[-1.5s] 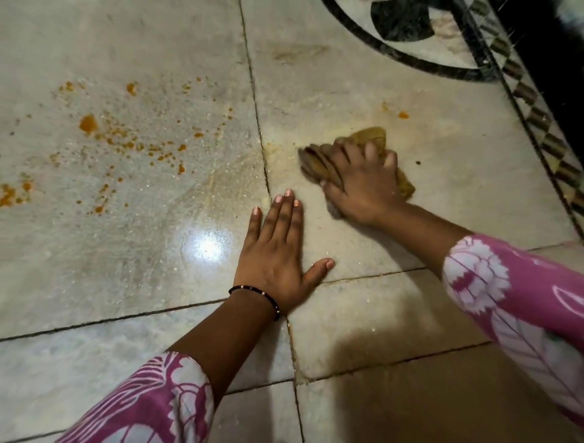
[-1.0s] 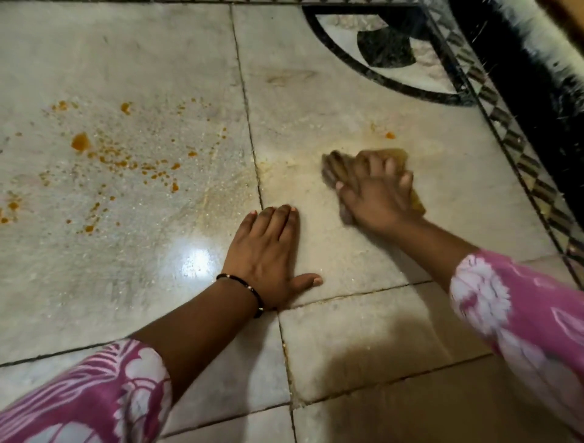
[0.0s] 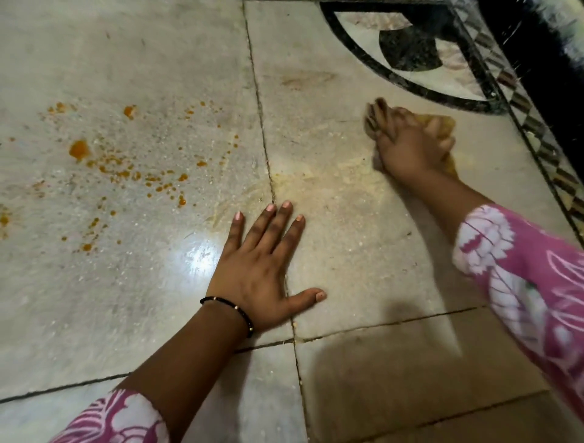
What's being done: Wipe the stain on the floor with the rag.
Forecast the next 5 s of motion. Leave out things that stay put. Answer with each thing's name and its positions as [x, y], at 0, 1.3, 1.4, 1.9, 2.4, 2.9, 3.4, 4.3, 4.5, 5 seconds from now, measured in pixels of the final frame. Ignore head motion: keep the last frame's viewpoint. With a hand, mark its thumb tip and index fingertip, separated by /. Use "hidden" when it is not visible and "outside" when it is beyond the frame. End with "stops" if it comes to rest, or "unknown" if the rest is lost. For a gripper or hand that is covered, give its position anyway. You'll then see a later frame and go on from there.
mustard-yellow patterned rag: [412, 137] [382, 165] [365, 198] [358, 222] [416, 239] [399, 244] [398, 261] [385, 145] [321, 195] [332, 169]
left hand: [326, 287]/[300, 214] [328, 287]/[285, 208] [327, 287]/[284, 210] [327, 286]/[286, 207] [327, 287]/[285, 205] [327, 285]/[284, 207] [328, 285]/[285, 208] [328, 284]/[284, 209] [327, 284]/[276, 204] [328, 285]/[278, 201]
right hand: [381, 129]/[389, 107] [343, 164]/[352, 136] [327, 213]/[326, 171] [337, 213]/[356, 173] [465, 317]/[442, 290] [351, 230]/[371, 183] [365, 258]/[360, 212] [348, 128]/[363, 101] [286, 196]/[280, 157] [296, 161]/[295, 128]

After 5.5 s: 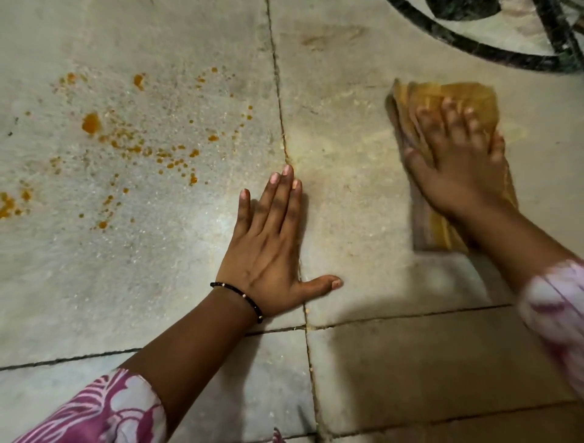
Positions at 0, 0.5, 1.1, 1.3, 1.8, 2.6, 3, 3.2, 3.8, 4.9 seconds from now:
mustard-yellow patterned rag: [452, 164] [464, 221] [437, 226] [438, 149] [276, 347] [110, 345] [55, 345] [51, 354] [129, 279] [77, 220]
left hand: [343, 273]/[293, 179] [344, 275]/[296, 181] [343, 274]/[296, 180] [343, 272]/[299, 180] [56, 357]/[53, 272] [7, 395]/[37, 355] outside outside outside outside
right hand: [408, 146]/[421, 107] [424, 213]/[430, 163] [395, 223]/[397, 170] [392, 130]/[414, 93] [237, 378]/[194, 344] [193, 439]/[190, 380] [186, 361]/[167, 355] [163, 287]/[158, 282] [95, 244]/[167, 207] [15, 194]/[20, 136]

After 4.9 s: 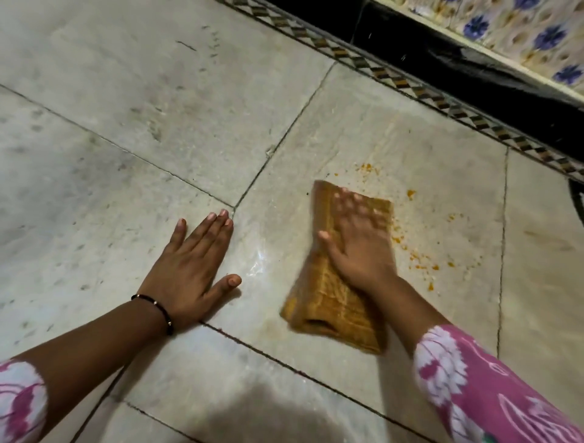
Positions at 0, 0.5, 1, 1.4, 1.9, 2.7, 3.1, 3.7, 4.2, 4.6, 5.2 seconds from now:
mustard-yellow patterned rag: [342, 267] [356, 289] [393, 338] [443, 401] [490, 395] [485, 331] [451, 388] [436, 284] [383, 225] [419, 213] [380, 198]
left hand: [240, 268]/[229, 223] [245, 277]/[229, 226] [339, 293]/[330, 227] [341, 295]/[333, 228] [334, 292]/[330, 233] [334, 292]/[330, 232] [334, 290]/[331, 232] [330, 239]/[308, 188] [330, 239]/[305, 186] [329, 238]/[306, 185] [328, 239]/[283, 180]
right hand: [324, 230]/[340, 194] [328, 258]/[342, 214] [366, 291]/[378, 250] [414, 347]/[442, 309] [474, 341]/[505, 319] [470, 280]/[500, 264] [418, 346]/[434, 302] [408, 253]/[424, 220] [356, 198]/[364, 168] [402, 166]/[417, 153] [358, 168]/[366, 146]

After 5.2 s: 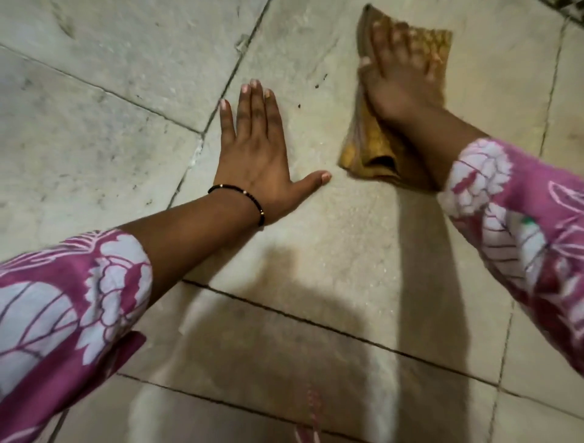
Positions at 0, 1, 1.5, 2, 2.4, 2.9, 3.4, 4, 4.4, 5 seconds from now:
mustard-yellow patterned rag: [394, 105] [434, 175] [459, 242] [488, 209] [430, 123] [431, 96] [451, 157] [494, 109] [454, 118] [509, 206]
left hand: [330, 167]/[264, 87] [334, 168]/[263, 81] [358, 196]/[328, 102] [389, 218]/[378, 140] [388, 219]/[380, 142] [385, 220]/[377, 146] [383, 111]/[355, 42] [378, 115]/[345, 61] [379, 118]/[348, 56] [378, 121]/[351, 55]
right hand: [366, 62]/[377, 27] [401, 146]/[394, 106] [427, 213]/[425, 170] [466, 173]/[469, 133] [405, 82]/[410, 47] [397, 56]/[411, 17] [419, 124]/[430, 79] [467, 65]/[484, 34] [404, 98]/[404, 55] [462, 178]/[463, 138]

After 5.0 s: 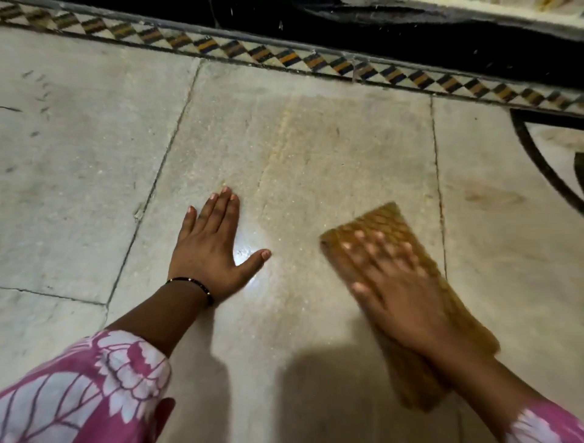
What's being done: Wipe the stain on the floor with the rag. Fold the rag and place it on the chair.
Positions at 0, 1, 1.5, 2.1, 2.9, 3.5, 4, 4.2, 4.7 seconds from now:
mustard-yellow patterned rag: [406, 301] [476, 343] [443, 234] [416, 335] [251, 324] [269, 349] hidden hidden hidden
left hand: [266, 246]/[233, 194] [379, 320]/[352, 245] [381, 318]/[353, 242] [355, 332]/[322, 241] [179, 384]/[144, 297] [188, 380]/[204, 348] unknown
right hand: [356, 281]/[351, 239] [426, 324]/[424, 275] [409, 214]/[423, 182] [372, 308]/[390, 261] [183, 366]/[170, 308] [344, 383]/[318, 355] unknown

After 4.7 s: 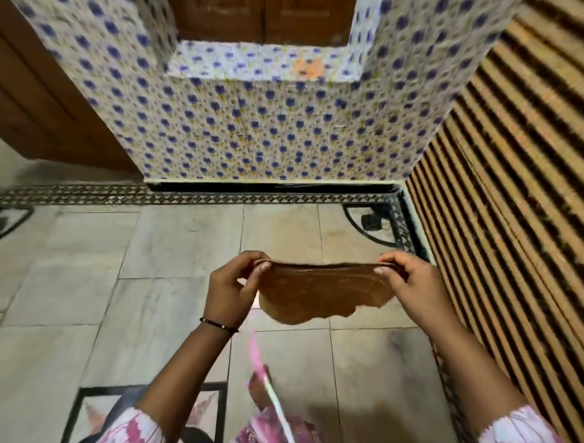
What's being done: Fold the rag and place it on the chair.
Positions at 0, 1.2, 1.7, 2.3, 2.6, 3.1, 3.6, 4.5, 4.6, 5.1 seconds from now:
mustard-yellow patterned rag: [324, 290] outside outside outside outside outside outside outside outside outside
left hand: [269, 263]/[271, 262] outside [318, 427]/outside [281, 385]/[291, 404] [298, 388]/[295, 396] outside/[200, 412] outside [238, 336]/[253, 323] [265, 360]/[279, 353] [297, 442]/[284, 431]
right hand: [377, 269]/[372, 265] outside/[411, 405] [365, 389]/[361, 386] [300, 377]/[300, 377] [340, 387]/[306, 391] [316, 406]/[327, 344] [403, 335]/[396, 339] [381, 408]/[369, 429] [338, 431]/[326, 415] outside/[300, 406]

